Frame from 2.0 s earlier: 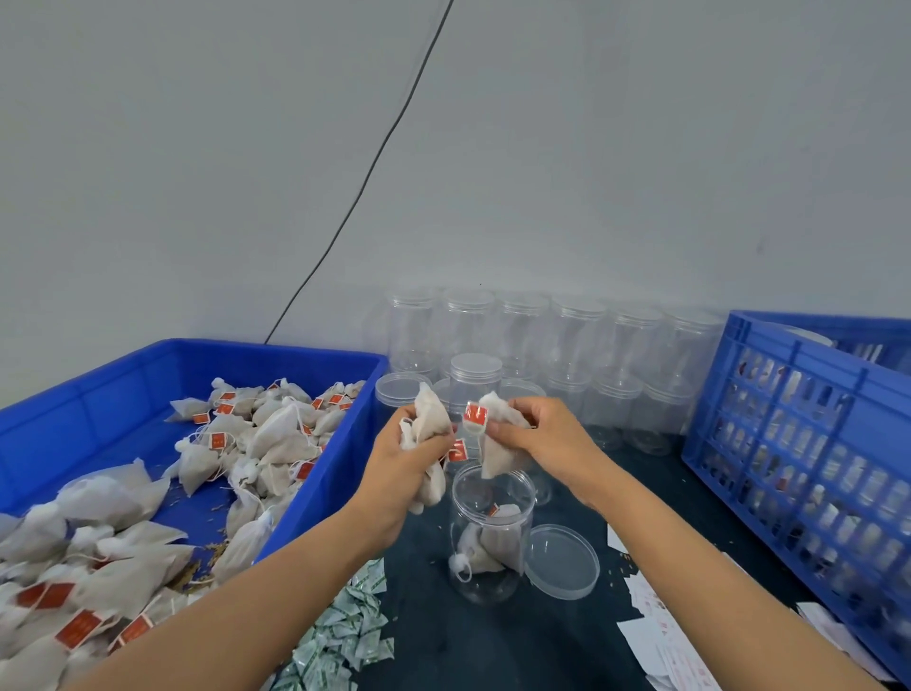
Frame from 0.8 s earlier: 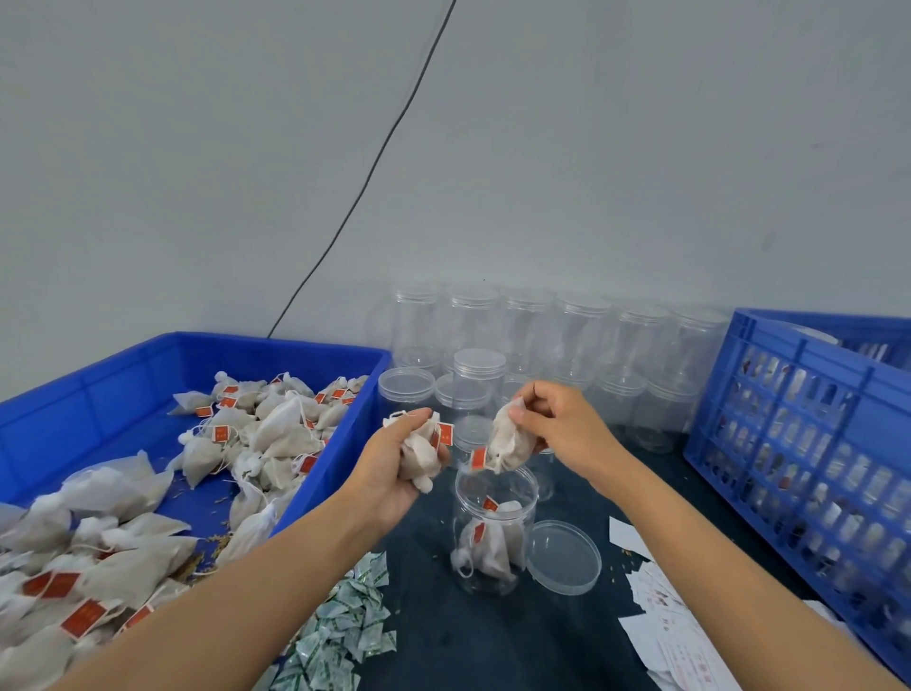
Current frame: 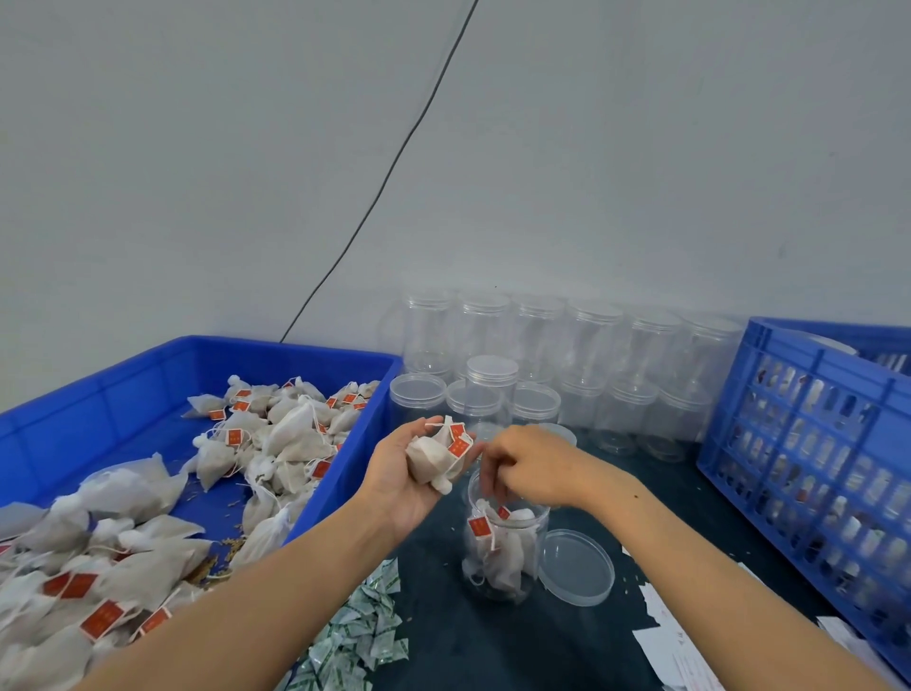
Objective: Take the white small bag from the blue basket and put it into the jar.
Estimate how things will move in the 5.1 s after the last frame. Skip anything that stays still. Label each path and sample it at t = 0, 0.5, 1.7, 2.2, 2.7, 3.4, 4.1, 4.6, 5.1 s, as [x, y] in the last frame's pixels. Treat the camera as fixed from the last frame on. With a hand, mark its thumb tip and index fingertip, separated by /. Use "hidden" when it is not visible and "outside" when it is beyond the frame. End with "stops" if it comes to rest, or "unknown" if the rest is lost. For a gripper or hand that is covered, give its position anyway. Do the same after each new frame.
white tea bag with red tag: [428, 457] [431, 450] [514, 459] [512, 474] [503, 536] stops
small bunch of white tea bags: [443, 450] [442, 445] [334, 395] [336, 417] hidden hidden hidden hidden hidden
small green sachet: hidden hidden hidden hidden hidden [376, 580] [494, 479] hidden hidden
left hand: [441, 421]/[452, 421] [424, 413]/[460, 418] [333, 397]/[334, 370] [341, 424]/[343, 419] [398, 510]/[415, 517] [371, 581]/[377, 558] [499, 474]/[498, 468] [476, 480]/[460, 492] [508, 461]/[512, 473]
right hand: [509, 471]/[487, 494] [415, 478]/[422, 436] [501, 441]/[503, 446] [504, 459]/[506, 446] [506, 515]/[504, 528] [595, 469]/[562, 484] [651, 511]/[614, 515] [703, 546]/[669, 547] [650, 558]/[655, 544]

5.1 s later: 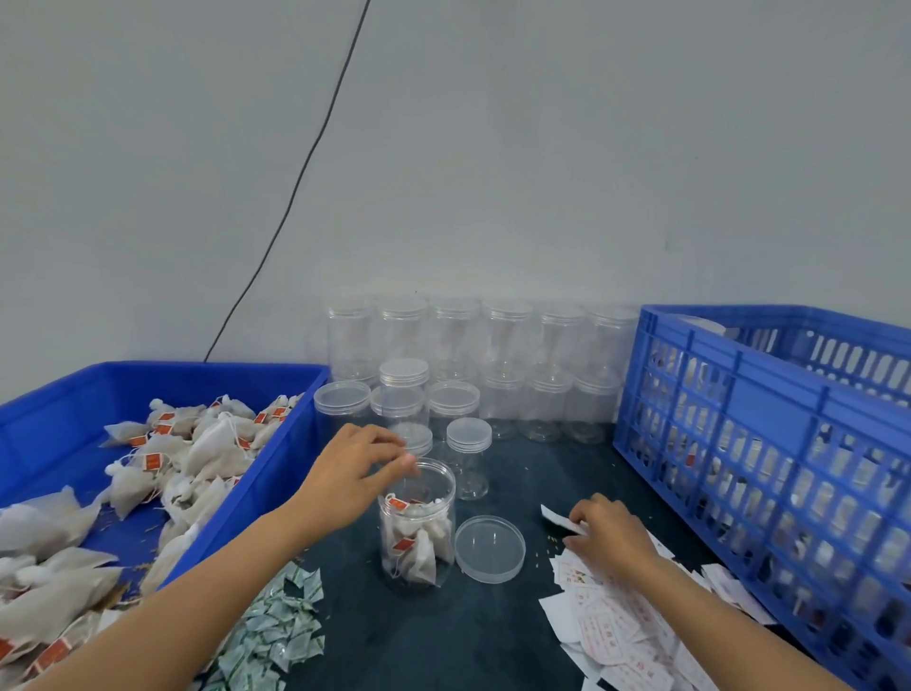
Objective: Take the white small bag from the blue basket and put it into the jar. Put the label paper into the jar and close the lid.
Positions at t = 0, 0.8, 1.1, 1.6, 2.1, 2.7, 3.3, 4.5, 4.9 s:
clear plastic jar: [417, 524] [418, 524] [418, 526] [416, 526] [417, 528] [425, 510] [432, 503] [444, 499] [441, 495]
clear round jar lid: [490, 550] [490, 550] [490, 550] [490, 550] [490, 550] [490, 550] [491, 547] [466, 482] [456, 463]
white printed label paper: [564, 520] [554, 471] [437, 460] [416, 511] [414, 518] [418, 519] [430, 518] [445, 514] [454, 513]
left hand: [411, 455]/[419, 466] [423, 530]/[413, 443] [423, 533]/[401, 430] [427, 534]/[404, 433] [431, 539]/[396, 428] [433, 560]/[424, 471] [434, 559]/[428, 469] [445, 550]/[443, 461] [463, 544]/[437, 451]
right hand: [561, 532]/[567, 519] [566, 464]/[557, 468] [447, 456]/[446, 445] [435, 495]/[421, 500] [430, 489]/[411, 504] [434, 507]/[410, 501] [466, 561]/[500, 488] [470, 530]/[461, 420] [425, 482]/[430, 426]

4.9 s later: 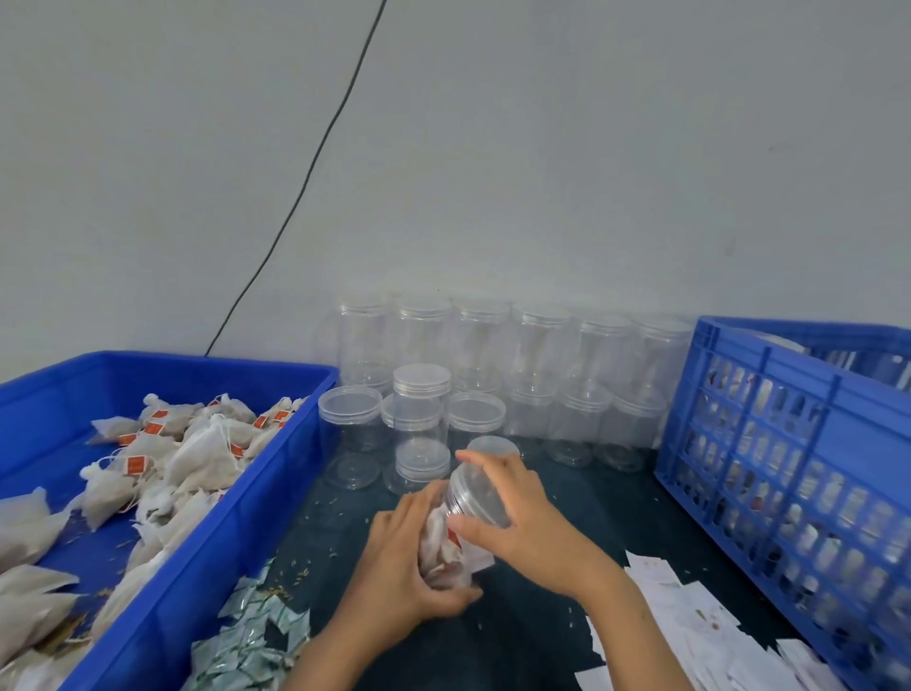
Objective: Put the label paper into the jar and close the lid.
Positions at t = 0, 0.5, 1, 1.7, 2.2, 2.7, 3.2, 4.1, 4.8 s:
clear plastic jar: [458, 530] [451, 501] [425, 523] [449, 538] [431, 524] [436, 539] [439, 537] [437, 524] [664, 379]
clear round jar lid: [481, 497] [506, 463] [453, 496] [470, 493] [476, 480] [454, 503] [475, 495] [484, 486] [699, 314]
left hand: [484, 598]/[456, 476] [433, 528]/[439, 503] [379, 505]/[438, 519] [406, 511]/[483, 571] [408, 531]/[448, 513] [391, 511]/[460, 564] [397, 509]/[458, 542] [395, 511]/[450, 523] [684, 419]/[625, 376]
right hand: [441, 517]/[450, 446] [464, 468]/[471, 414] [415, 508]/[415, 426] [438, 516]/[408, 474] [446, 457]/[445, 421] [413, 530]/[388, 474] [441, 491]/[446, 430] [449, 478]/[460, 416] [656, 318]/[699, 296]

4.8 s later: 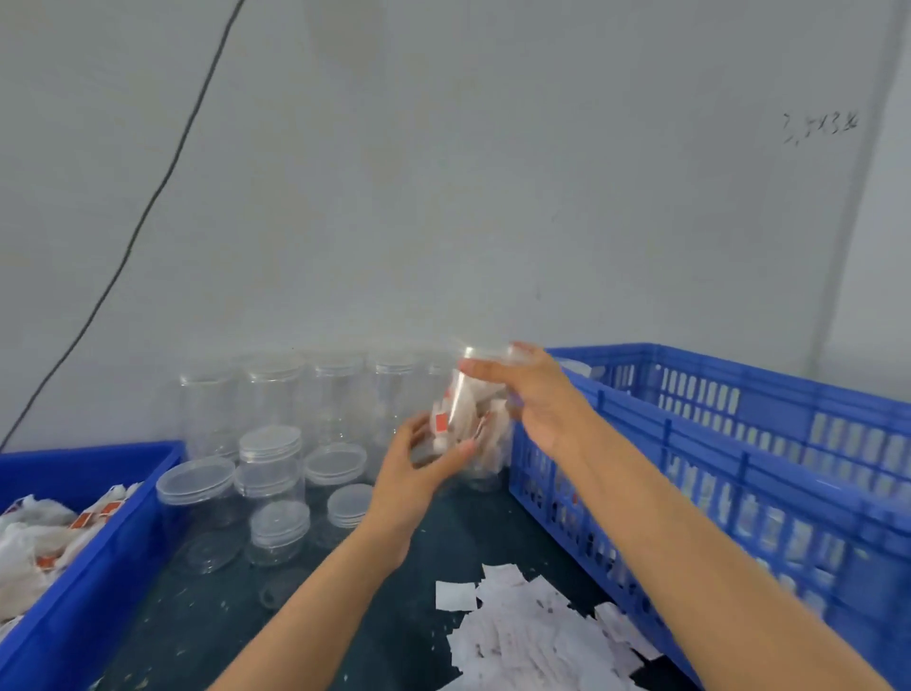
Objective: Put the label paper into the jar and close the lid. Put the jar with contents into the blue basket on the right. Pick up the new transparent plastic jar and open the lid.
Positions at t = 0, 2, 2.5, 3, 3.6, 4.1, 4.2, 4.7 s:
clear plastic jar: [475, 413] hidden hidden [604, 385] stops
clear round jar lid: [491, 359] hidden hidden [605, 366] stops
clear plastic jar: [399, 400] [399, 400] [399, 400] [399, 400] [399, 400] [397, 389] [397, 383] [398, 430]
clear round jar lid: [397, 363] [397, 363] [397, 363] [397, 363] [397, 363] [398, 360] [398, 353] [400, 387]
left hand: [484, 445]/[447, 414] [580, 358]/[584, 356] [409, 387]/[423, 379] [251, 400]/[270, 391] [361, 365]/[368, 344] [405, 368]/[368, 329] [406, 361]/[364, 316] [428, 435]/[379, 369]

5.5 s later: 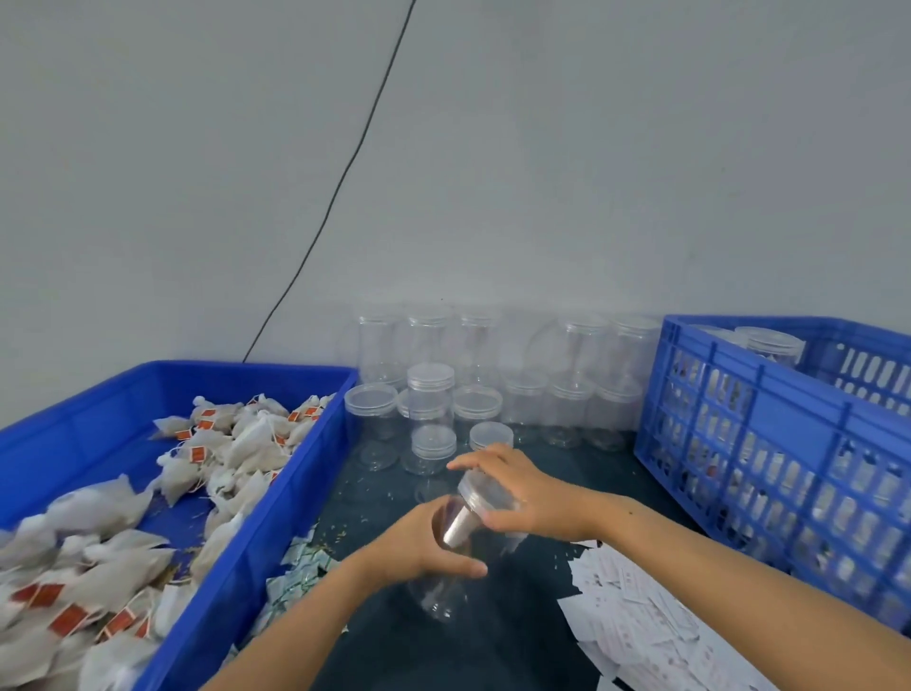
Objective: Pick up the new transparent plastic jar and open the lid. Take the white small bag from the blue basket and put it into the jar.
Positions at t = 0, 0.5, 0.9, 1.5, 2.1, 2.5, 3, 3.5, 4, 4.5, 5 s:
clear plastic jar: [470, 527] [467, 523] [470, 531] [447, 524] [431, 541] [429, 535] [421, 527] stops
clear round jar lid: [490, 494] [493, 504] [498, 514] [493, 469] [508, 542] stops
bunch of white tea bags: hidden hidden hidden hidden hidden hidden hidden [252, 514] [222, 473] [201, 463] [208, 452]
left hand: [488, 572]/[481, 522] [487, 576]/[469, 499] [483, 581]/[471, 499] [465, 563]/[453, 494] [439, 579]/[430, 510] [432, 572]/[425, 532] [251, 480]/[264, 453] [255, 528]/[249, 508] [235, 497]/[221, 488] [204, 501]/[227, 486] [217, 492]/[206, 432]
right hand: [474, 512]/[450, 466] [477, 543]/[464, 457] [485, 571]/[459, 477] [499, 512]/[444, 473] [491, 572]/[512, 521] [496, 478]/[486, 457] [357, 445]/[328, 443] [268, 460]/[238, 455] [239, 455]/[228, 442] [164, 464]/[193, 457] [173, 463]/[205, 436]

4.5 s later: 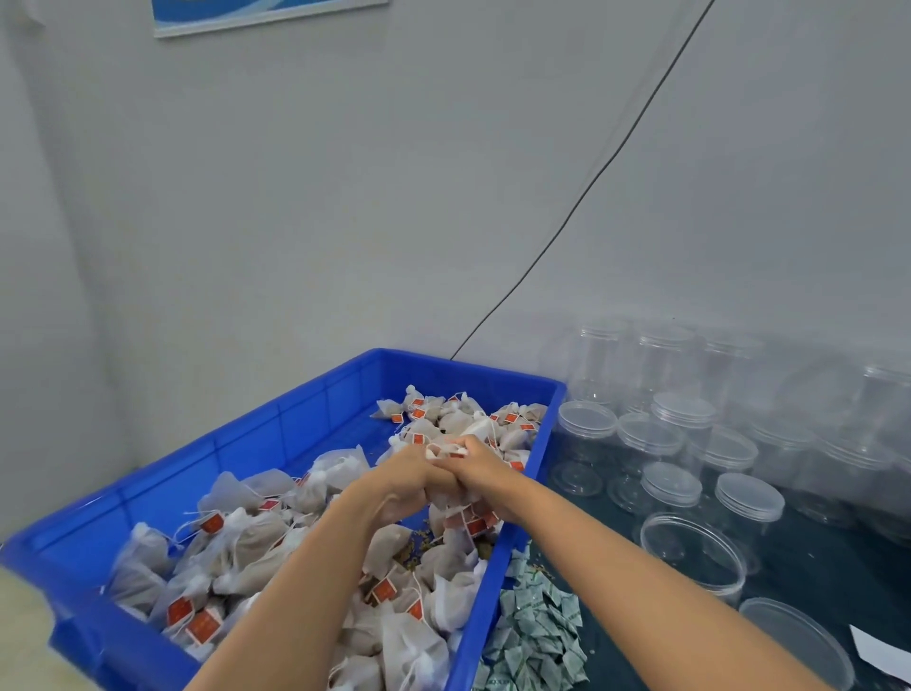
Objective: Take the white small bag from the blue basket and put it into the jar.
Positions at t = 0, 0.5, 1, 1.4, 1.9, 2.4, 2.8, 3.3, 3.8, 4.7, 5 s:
bunch of white tea bags: [447, 456] [455, 447] [468, 450] [466, 450] [435, 497] [440, 497] [445, 496] [442, 497] [450, 483] [514, 393] [604, 402]
small bunch of white tea bags: hidden hidden hidden hidden hidden hidden [410, 642] [418, 638] [401, 562] [469, 463] [577, 442]
left hand: [451, 495]/[466, 483] [465, 490]/[452, 427] [446, 575]/[441, 546] [410, 519]/[406, 510] [391, 497]/[398, 495] [416, 507]/[427, 500] [367, 609]/[375, 589] [432, 658]/[423, 609] [393, 535]/[396, 531] [455, 429]/[464, 436] [547, 374]/[629, 392]
right hand: [422, 451]/[435, 448] [429, 452]/[449, 431] [459, 440]/[486, 407] [459, 434]/[483, 411] [417, 492]/[422, 476] [415, 484]/[435, 475] [434, 481]/[442, 470] [428, 491]/[435, 469] [436, 475]/[447, 460] [485, 381]/[494, 372] [576, 402]/[594, 379]

